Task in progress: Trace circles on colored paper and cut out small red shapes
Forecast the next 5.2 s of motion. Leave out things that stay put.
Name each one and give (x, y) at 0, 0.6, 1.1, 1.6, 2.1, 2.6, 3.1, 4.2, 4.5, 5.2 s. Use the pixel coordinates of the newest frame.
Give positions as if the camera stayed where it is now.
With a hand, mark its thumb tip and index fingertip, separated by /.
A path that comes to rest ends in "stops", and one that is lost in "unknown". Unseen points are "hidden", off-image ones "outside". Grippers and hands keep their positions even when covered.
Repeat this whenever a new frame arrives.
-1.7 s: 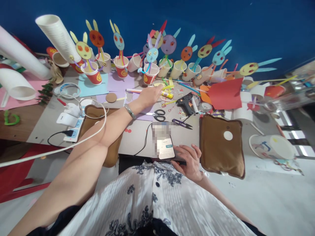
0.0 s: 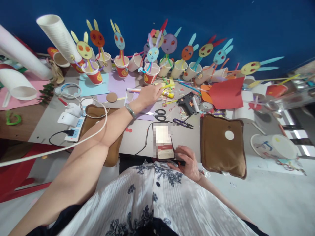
yellow straws: (167, 86) (167, 86) (167, 86) (167, 86) (167, 86) (168, 84) (168, 84) (168, 81) (168, 80) (168, 78)
right hand: (169, 161)/(177, 153) (167, 158)/(174, 148) (165, 158)/(171, 143) (163, 158)/(169, 143) (168, 159)/(174, 145) (173, 163)/(177, 154) (165, 162)/(169, 148) (171, 164)/(176, 154) stops

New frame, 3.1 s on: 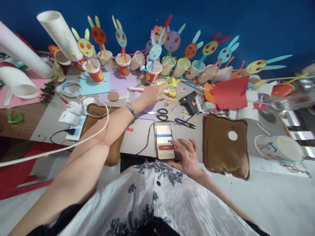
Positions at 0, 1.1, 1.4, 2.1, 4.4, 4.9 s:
right hand: (167, 162)/(170, 148) (172, 164)/(178, 154) stops

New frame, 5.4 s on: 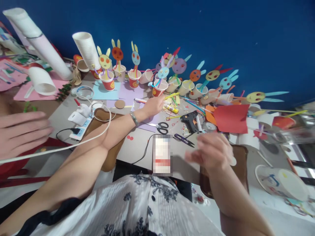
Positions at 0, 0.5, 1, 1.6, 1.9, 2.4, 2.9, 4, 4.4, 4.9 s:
yellow straws: (171, 96) (170, 96) (168, 93) (169, 95) (168, 96) (169, 97) (172, 105) (170, 98) stops
left hand: (162, 102)/(164, 100) (162, 101)/(164, 102) (165, 97)/(166, 100) (166, 98)/(168, 100) (165, 100)/(167, 102) (167, 101)/(169, 102) (173, 106)/(168, 107) (167, 101)/(171, 98) (165, 101)/(166, 103) (161, 102)/(168, 95)

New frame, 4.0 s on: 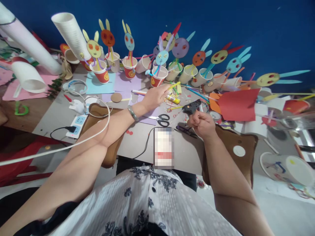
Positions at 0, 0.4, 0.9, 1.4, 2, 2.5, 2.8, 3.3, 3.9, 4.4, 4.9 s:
smartphone: (164, 148) (164, 148) (164, 148) (168, 147) (186, 147) outside outside outside stops
yellow straws: (172, 87) (171, 87) (172, 85) (171, 88) (170, 89) (172, 91) (174, 96) (170, 96) (173, 84) (183, 87) (196, 113)
left hand: (169, 91)/(172, 87) (166, 91)/(167, 93) (162, 93)/(169, 84) (162, 95)/(170, 86) (164, 96)/(170, 87) (164, 96)/(171, 88) (166, 101)/(167, 104) (171, 101)/(170, 102) (169, 90)/(168, 94) (173, 94)/(178, 91) (181, 116)/(186, 113)
right hand: (192, 122)/(199, 123) (189, 140)/(180, 140) (158, 165)/(178, 139) (166, 159)/(180, 136) (183, 156)/(199, 135) (285, 157)/outside (279, 160)/outside (202, 126)/(203, 118) (174, 110)/(172, 110) (173, 109)/(171, 111) (169, 110)/(170, 115)

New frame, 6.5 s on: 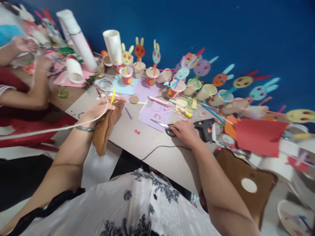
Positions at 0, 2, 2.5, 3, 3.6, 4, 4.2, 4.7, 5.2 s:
yellow straws: (114, 96) (177, 104) (175, 104) (173, 105) (171, 112) (171, 112) (170, 112) (172, 114) (172, 116)
brown hot water bag: (106, 126) (117, 126) stops
left hand: (113, 107)/(123, 103) (179, 105)/(182, 107) (179, 106)/(180, 104) (177, 106)/(180, 102) (176, 110)/(179, 109) (175, 111)/(177, 109) (175, 110)/(177, 109) (180, 112)/(179, 112) (180, 114)/(180, 113)
right hand: (171, 127)/(171, 130) (142, 179)/(125, 169) unknown

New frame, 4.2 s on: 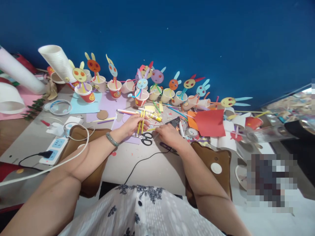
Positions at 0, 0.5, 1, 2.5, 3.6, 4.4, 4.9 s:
yellow straws: (141, 122) (143, 124) (144, 126) (145, 126) (148, 129) (148, 128) (143, 123)
blue straw: (177, 111) (177, 111) (173, 109) hidden (161, 117) (174, 112) (147, 125)
left hand: (145, 119)/(147, 118) (149, 120)/(148, 121) (150, 122)/(149, 121) (150, 122)/(152, 121) (154, 125)/(158, 124) (154, 124)/(156, 125) (150, 120)/(149, 121)
right hand: (161, 133)/(158, 133) (168, 123)/(166, 123) (176, 112)/(177, 112) unknown

